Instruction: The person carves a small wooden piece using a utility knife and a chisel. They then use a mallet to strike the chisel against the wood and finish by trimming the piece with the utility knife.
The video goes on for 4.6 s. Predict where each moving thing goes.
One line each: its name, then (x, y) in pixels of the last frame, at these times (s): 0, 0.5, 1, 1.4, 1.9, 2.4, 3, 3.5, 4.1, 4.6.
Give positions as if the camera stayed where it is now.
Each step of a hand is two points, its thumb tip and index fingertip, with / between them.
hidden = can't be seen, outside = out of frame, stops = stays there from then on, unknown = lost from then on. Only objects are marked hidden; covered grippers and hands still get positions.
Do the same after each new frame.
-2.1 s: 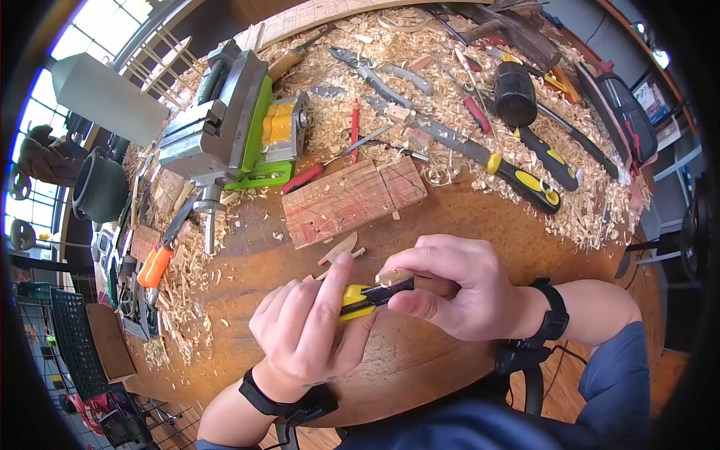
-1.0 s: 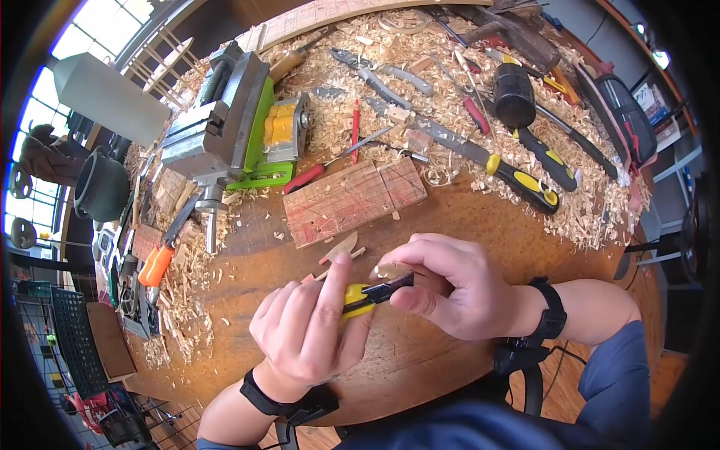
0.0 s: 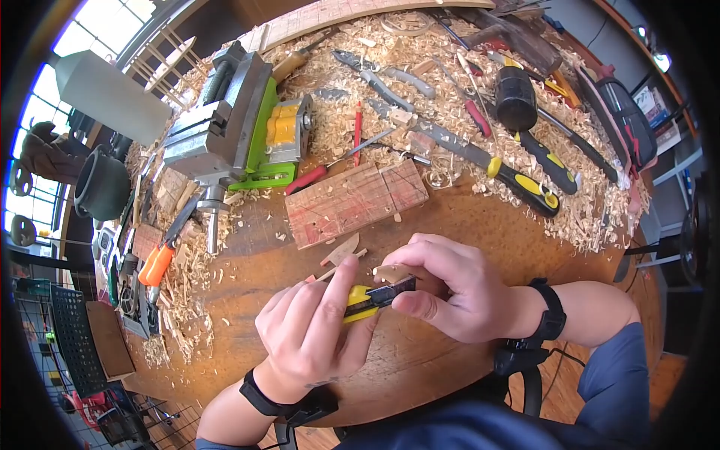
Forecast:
yellow and black utility knife: (358, 304) (358, 305) (357, 305) (357, 308) (361, 308) (362, 310) (358, 306) (360, 307) (340, 291) (354, 297)
left hand: (364, 303)/(347, 255) (367, 306)/(351, 256) (365, 306)/(348, 257) (366, 307)/(345, 259) (366, 311)/(350, 261) (374, 308)/(360, 263) (367, 306)/(349, 256) (371, 308)/(356, 260) (348, 292)/(325, 242) (364, 299)/(347, 251)
right hand: (388, 310)/(387, 269) (386, 312)/(386, 268) (384, 315)/(388, 273) (386, 314)/(395, 279) (394, 315)/(389, 279) (393, 317)/(381, 283) (392, 315)/(390, 279) (385, 307)/(396, 283) (385, 287)/(403, 271) (388, 291)/(395, 267)

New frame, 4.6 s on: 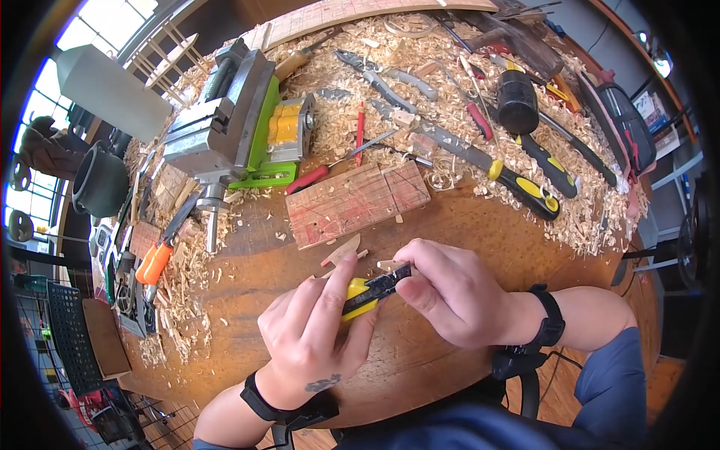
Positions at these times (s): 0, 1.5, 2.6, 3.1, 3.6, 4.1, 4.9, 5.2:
yellow and black utility knife: (356, 298) (340, 292) (279, 281) (290, 276) (269, 256) (255, 248) (283, 258) (294, 265)
left hand: (365, 300)/(350, 253) (355, 292)/(333, 244) (307, 269)/(269, 228) (315, 273)/(287, 239) (287, 249)/(264, 210) (280, 247)/(263, 236) (295, 261)/(279, 244) (303, 269)/(291, 251)
right hand: (390, 293)/(398, 269) (413, 269)/(394, 252) (403, 281)/(390, 253) (399, 278)/(393, 243) (402, 286)/(384, 260) (399, 290)/(380, 265) (398, 290)/(380, 262) (397, 286)/(386, 260)

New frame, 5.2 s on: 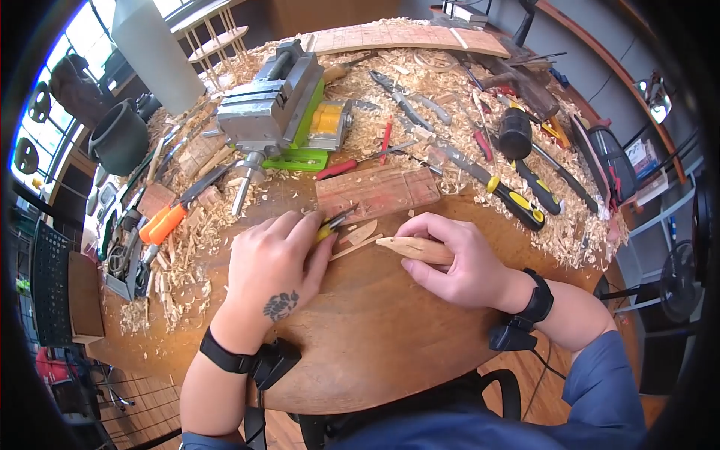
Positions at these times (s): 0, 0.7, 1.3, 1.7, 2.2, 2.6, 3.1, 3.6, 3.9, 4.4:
yellow and black utility knife: (318, 235) (325, 225) (329, 229) (319, 223) (316, 223) (314, 221) (269, 212) (299, 226) (304, 227) (309, 231)
carved fish-shaped wooden piece: (416, 249) (418, 253) (414, 257) (411, 261) (406, 284) stops
left hand: (326, 239)/(319, 221) (317, 243)/(324, 209) (334, 237)/(334, 205) (325, 235)/(320, 205) (321, 231)/(317, 203) (320, 231)/(314, 202) (277, 213)/(270, 197) (304, 228)/(300, 210) (306, 234)/(307, 217) (314, 235)/(314, 216)
right hand: (408, 264)/(401, 240) (403, 270)/(396, 243) (403, 273)/(394, 249) (400, 278)/(386, 249) (404, 294)/(382, 274) (402, 297)/(382, 278) (399, 298)/(386, 284) (400, 302)/(385, 289) unknown

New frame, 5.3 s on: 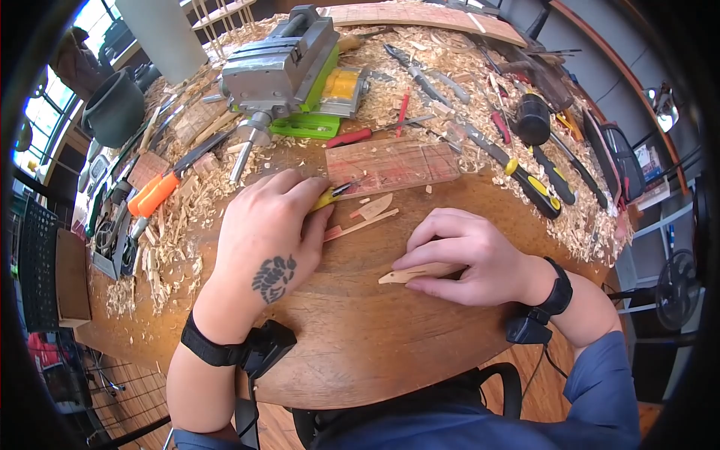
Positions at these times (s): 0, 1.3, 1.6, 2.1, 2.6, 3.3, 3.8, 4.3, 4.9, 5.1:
yellow and black utility knife: (319, 201) (320, 202) (320, 201) (306, 167) (353, 223) (362, 233) (365, 233) (361, 231) (361, 241) (359, 240)
carved fish-shaped wooden piece: hidden (421, 272) (424, 262) (439, 205) (440, 186) (438, 198) (435, 200) (432, 205) (427, 191) (424, 190)
left hand: (321, 210)/(321, 191) (321, 209)/(321, 191) (321, 209)/(321, 190) (315, 179)/(307, 151) (362, 231)/(355, 208) (369, 241)/(366, 219) (368, 241)/(367, 221) (368, 237)/(365, 219) (377, 243)/(369, 224) (381, 244)/(368, 225)

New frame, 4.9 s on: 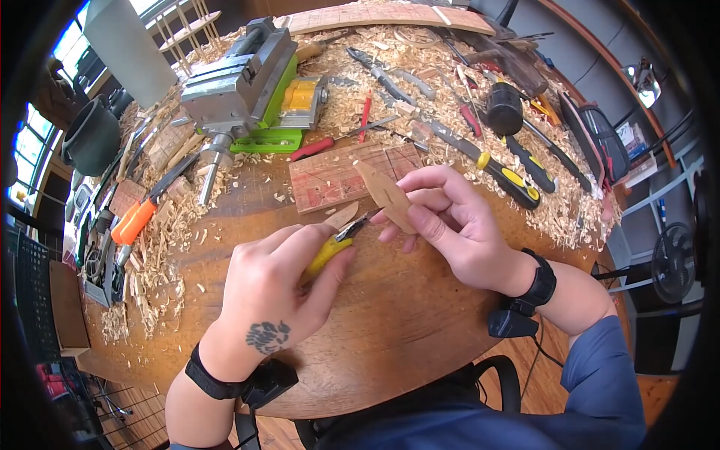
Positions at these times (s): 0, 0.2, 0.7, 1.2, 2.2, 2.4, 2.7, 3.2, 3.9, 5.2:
yellow and black utility knife: (325, 254) (323, 254) (319, 251) (327, 259) (331, 258) (327, 262) (300, 243) (275, 217) (297, 221) (307, 241)
carved fish-shaped wooden piece: (388, 198) (385, 197) (373, 191) (380, 200) (374, 195) (367, 205) (378, 220) (378, 250) stops
left hand: (342, 256)/(332, 237) (345, 256)/(331, 238) (345, 255)/(330, 245) (355, 256)/(332, 270) (353, 243)/(347, 269) (348, 261)/(334, 269) (323, 245)/(316, 248) (285, 215)/(278, 204) (286, 234)/(289, 207) (301, 254)/(297, 224)
right hand: (412, 215)/(395, 187) (408, 219)/(394, 193) (406, 227)/(387, 196) (397, 240)/(375, 203) (401, 231)/(373, 202) (404, 216)/(392, 197) (401, 223)/(392, 207) (395, 239)/(390, 234) (393, 240)/(388, 235) (400, 227)/(392, 226)

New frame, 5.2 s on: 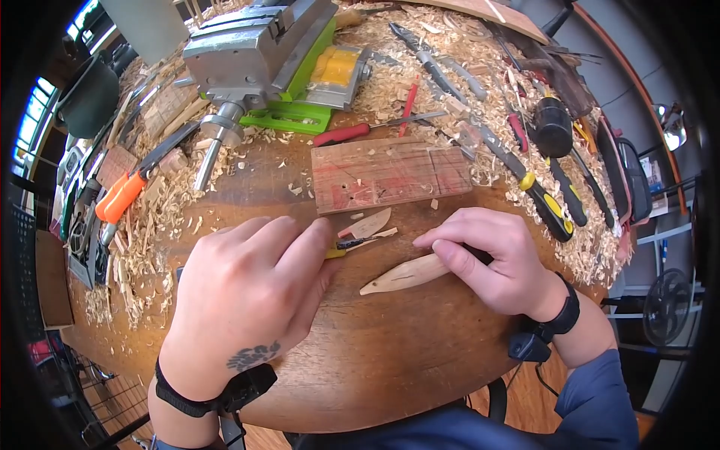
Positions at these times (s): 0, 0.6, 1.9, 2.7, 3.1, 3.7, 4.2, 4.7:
yellow and black utility knife: (327, 253) (333, 261) (337, 287) (339, 287) (338, 285) (339, 284) (337, 285) (337, 278)
carved fish-shaped wooden piece: (409, 273) (410, 273) (411, 273) (411, 273) (411, 271) (415, 270) (412, 268) (413, 291)
left hand: (318, 267)/(318, 232) (326, 276)/(329, 239) (324, 301)/(328, 273) (319, 306)/(330, 276) (317, 304)/(330, 274) (319, 301)/(331, 273) (320, 302)/(325, 268) (322, 299)/(326, 264)
right hand: (439, 250)/(428, 245) (436, 251)/(428, 246) (431, 261)/(424, 254) (429, 265)/(421, 255) (436, 251)/(425, 247) (445, 248)/(428, 235) (426, 280)/(419, 258) (422, 309)/(416, 280)

